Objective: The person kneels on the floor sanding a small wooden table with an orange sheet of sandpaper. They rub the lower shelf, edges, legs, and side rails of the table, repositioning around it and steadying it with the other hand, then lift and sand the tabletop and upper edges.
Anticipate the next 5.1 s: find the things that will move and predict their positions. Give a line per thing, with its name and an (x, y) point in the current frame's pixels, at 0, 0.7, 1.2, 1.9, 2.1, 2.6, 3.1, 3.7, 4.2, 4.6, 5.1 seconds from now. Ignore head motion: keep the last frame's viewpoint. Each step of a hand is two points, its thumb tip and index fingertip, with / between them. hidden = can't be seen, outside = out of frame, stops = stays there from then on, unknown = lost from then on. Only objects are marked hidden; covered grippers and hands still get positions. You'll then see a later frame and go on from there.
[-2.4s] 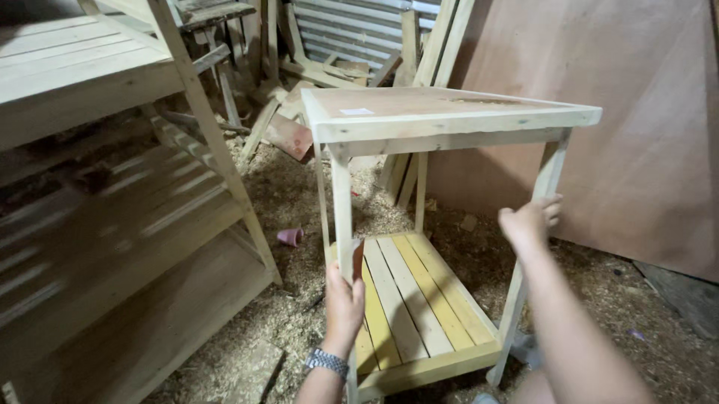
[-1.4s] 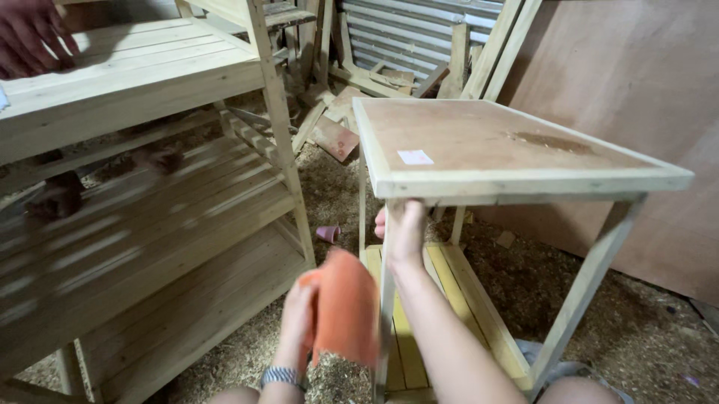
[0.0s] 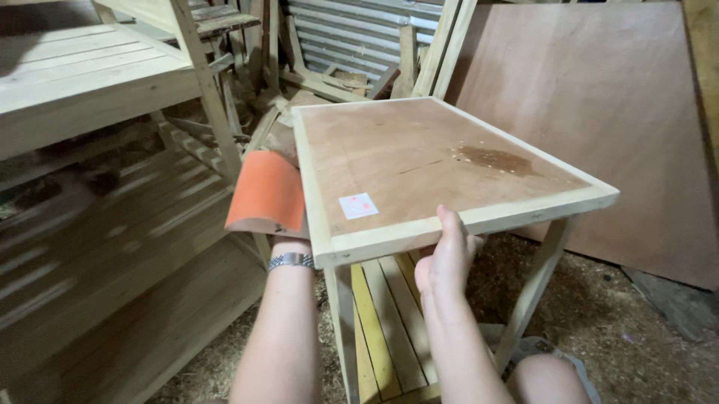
small wooden table: (427, 241) (418, 213) (434, 208) (444, 225) (447, 224) (453, 238) (422, 247) (423, 261) (415, 255) (421, 253) (426, 252)
orange sandpaper sheet: (267, 196) (377, 246) (382, 254) (331, 272) (330, 275) (310, 320) (304, 364) (344, 373) (332, 331) (339, 326) (388, 294)
left hand: (295, 182)/(307, 171) (393, 220)/(403, 208) (349, 243)/(357, 233) (293, 263)/(297, 253) (290, 269)/(295, 259) (292, 266)/(300, 260) (312, 300)/(303, 296) (354, 307)/(343, 312) (340, 263)/(327, 269) (341, 252)/(332, 256) (348, 258)/(346, 260)
right hand: (446, 208)/(455, 205) (523, 177)/(538, 180) (546, 203)/(569, 186) (404, 196)/(411, 203) (409, 174)/(409, 178) (456, 210)/(444, 208) (465, 241)/(444, 234) (490, 170)/(467, 175) (365, 295)/(356, 289) (376, 309)/(353, 299) (393, 305)/(389, 280)

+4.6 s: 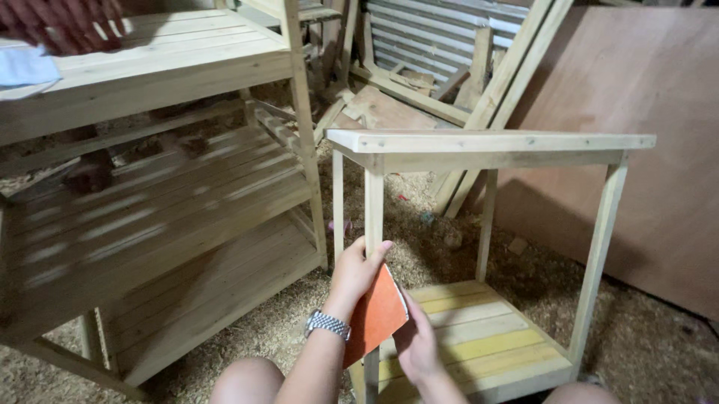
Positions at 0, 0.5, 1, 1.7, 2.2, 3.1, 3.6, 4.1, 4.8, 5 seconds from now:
orange sandpaper sheet: (376, 314) (429, 294) (410, 217) (429, 256) (399, 271) (433, 212) (449, 209) (410, 203) (428, 214) (472, 212)
left hand: (389, 243)/(380, 246) (395, 250)/(392, 253) (377, 251)/(391, 248) (382, 253)/(388, 267) (385, 252)/(390, 257) (391, 262)/(396, 260) (384, 257)/(390, 268) (380, 259)/(386, 262) (374, 260)/(381, 270) (373, 262)/(378, 274)
right hand: (414, 307)/(393, 293) (434, 305)/(432, 279) (387, 239)/(382, 193) (425, 265)/(426, 221) (394, 289)/(394, 252) (409, 228)/(414, 182) (410, 212)/(421, 168) (391, 215)/(388, 171) (404, 227)/(409, 180) (446, 225)/(457, 175)

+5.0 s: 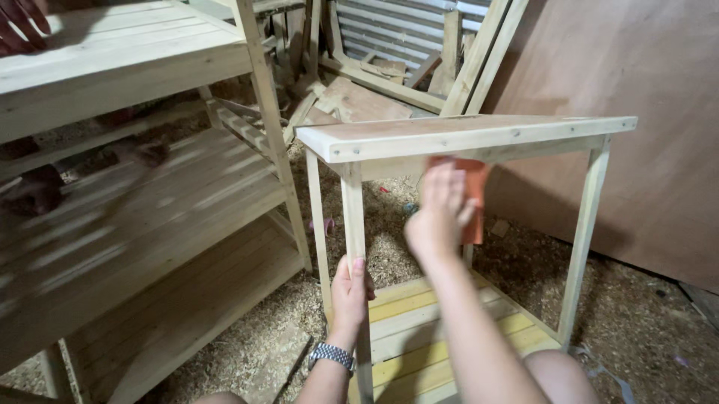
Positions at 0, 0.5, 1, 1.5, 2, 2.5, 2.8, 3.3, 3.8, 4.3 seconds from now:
orange sandpaper sheet: (455, 200) (481, 197) (490, 206) (443, 192) (480, 192) (478, 198) (458, 200) (475, 205) (474, 201) (486, 201)
left hand: (359, 260)/(365, 271) (353, 261)/(361, 273) (349, 234)/(353, 245) (344, 245)/(347, 259) (346, 248)/(347, 263) (345, 250)/(347, 263) (343, 251)/(347, 260) (347, 254)/(349, 266) (347, 256)/(349, 268) (344, 251)/(346, 265)
right hand: (430, 215)/(437, 163) (448, 206)/(467, 156) (472, 214)/(486, 167) (422, 214)/(426, 168) (454, 206)/(464, 159) (442, 202)/(473, 160) (427, 209)/(452, 164) (440, 212)/(474, 174) (442, 212)/(468, 170) (453, 204)/(460, 172)

